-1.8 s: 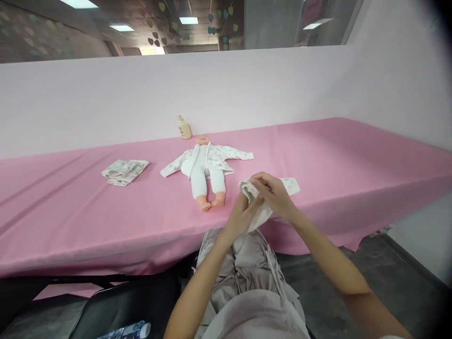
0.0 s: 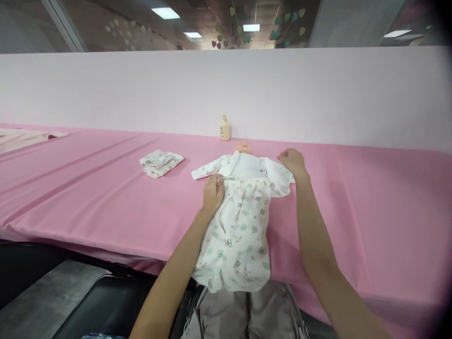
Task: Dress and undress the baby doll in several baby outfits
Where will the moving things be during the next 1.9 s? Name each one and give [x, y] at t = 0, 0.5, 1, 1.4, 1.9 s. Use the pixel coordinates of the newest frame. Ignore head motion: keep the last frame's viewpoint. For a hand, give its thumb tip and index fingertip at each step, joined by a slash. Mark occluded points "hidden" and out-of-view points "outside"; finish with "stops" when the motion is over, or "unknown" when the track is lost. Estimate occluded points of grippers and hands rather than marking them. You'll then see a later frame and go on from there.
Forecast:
left hand: [222, 180]/[224, 179] [229, 185]/[228, 187] [221, 181]/[223, 178] [232, 190]/[232, 184] [230, 197]/[233, 185]
right hand: [279, 160]/[278, 160] [243, 168]/[238, 169] [223, 186]/[233, 184] [231, 160]/[228, 164] [229, 148]/[223, 153]

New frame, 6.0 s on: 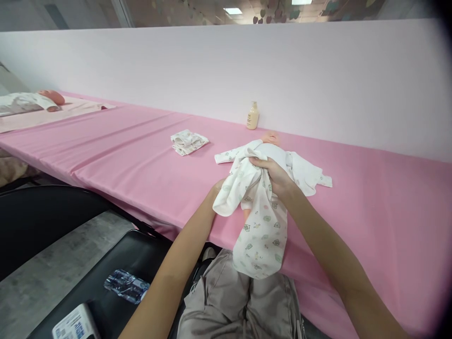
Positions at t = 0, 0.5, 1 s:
right hand: [247, 160]/[246, 160] [247, 178]/[247, 175] [245, 172]/[244, 163]

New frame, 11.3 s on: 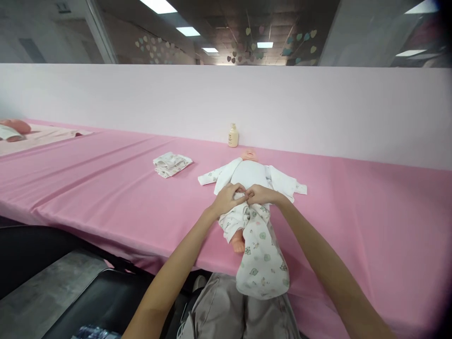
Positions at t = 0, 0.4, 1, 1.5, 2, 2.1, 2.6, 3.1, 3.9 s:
white patterned baby pants: [256, 239] [256, 228] [259, 237] [257, 234] [251, 232] [250, 231] [251, 230] [254, 230] [251, 216]
left hand: [249, 196]/[249, 193] [245, 175]/[245, 182] [260, 194]/[245, 205] [251, 191]/[257, 197] [250, 187]/[257, 190] [251, 187]/[260, 193] [255, 194]/[255, 188] [261, 213]/[265, 202] [257, 196]/[257, 192]
right hand: [247, 204]/[250, 204] [266, 189]/[259, 197] [268, 189]/[268, 192] [258, 203]/[256, 200] [256, 201]/[254, 200] [256, 207]/[255, 200] [258, 203]/[256, 196] [264, 192]/[260, 191] [259, 201]/[257, 193]

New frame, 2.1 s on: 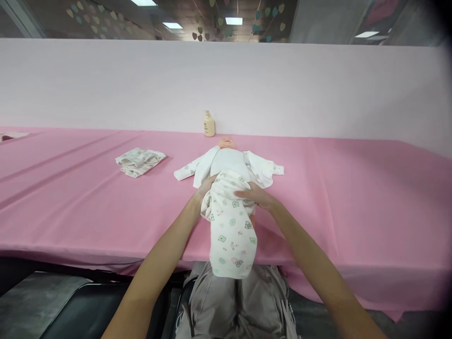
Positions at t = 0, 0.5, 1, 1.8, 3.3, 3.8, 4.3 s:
white patterned baby pants: [230, 218] [230, 218] [234, 217] [229, 204] stops
left hand: [227, 175]/[237, 181] [231, 182]/[232, 176] [238, 200]/[242, 189] [233, 184]/[234, 180] [228, 181]/[234, 177] [232, 195]/[237, 184] [230, 201]/[238, 184]
right hand: [233, 194]/[232, 188] [235, 190]/[233, 184] [240, 179]/[237, 178] [235, 189]/[234, 180] [242, 181]/[235, 180] [239, 184]/[237, 178] [240, 189]/[237, 187]

